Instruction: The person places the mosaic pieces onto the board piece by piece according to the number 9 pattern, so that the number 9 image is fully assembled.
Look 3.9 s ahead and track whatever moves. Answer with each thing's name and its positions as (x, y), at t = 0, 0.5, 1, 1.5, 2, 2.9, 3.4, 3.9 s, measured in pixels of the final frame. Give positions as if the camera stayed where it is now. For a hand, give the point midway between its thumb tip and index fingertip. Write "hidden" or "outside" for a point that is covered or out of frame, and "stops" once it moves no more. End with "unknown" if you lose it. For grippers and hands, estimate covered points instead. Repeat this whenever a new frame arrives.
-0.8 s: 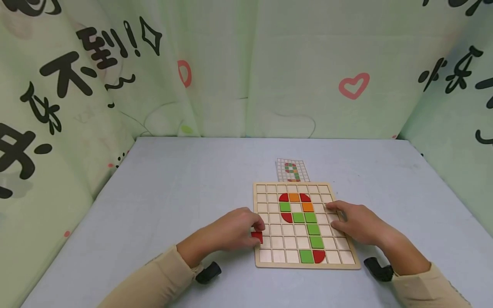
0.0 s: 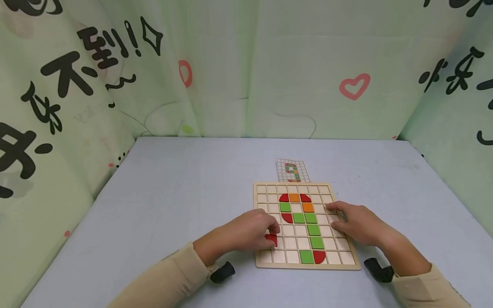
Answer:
red quarter-circle mosaic piece: (272, 240) (280, 240) (289, 244) (292, 247) (294, 249) (294, 254) stops
left hand: (285, 239) (293, 239) (300, 242) (304, 244) (304, 248) (304, 252) stops

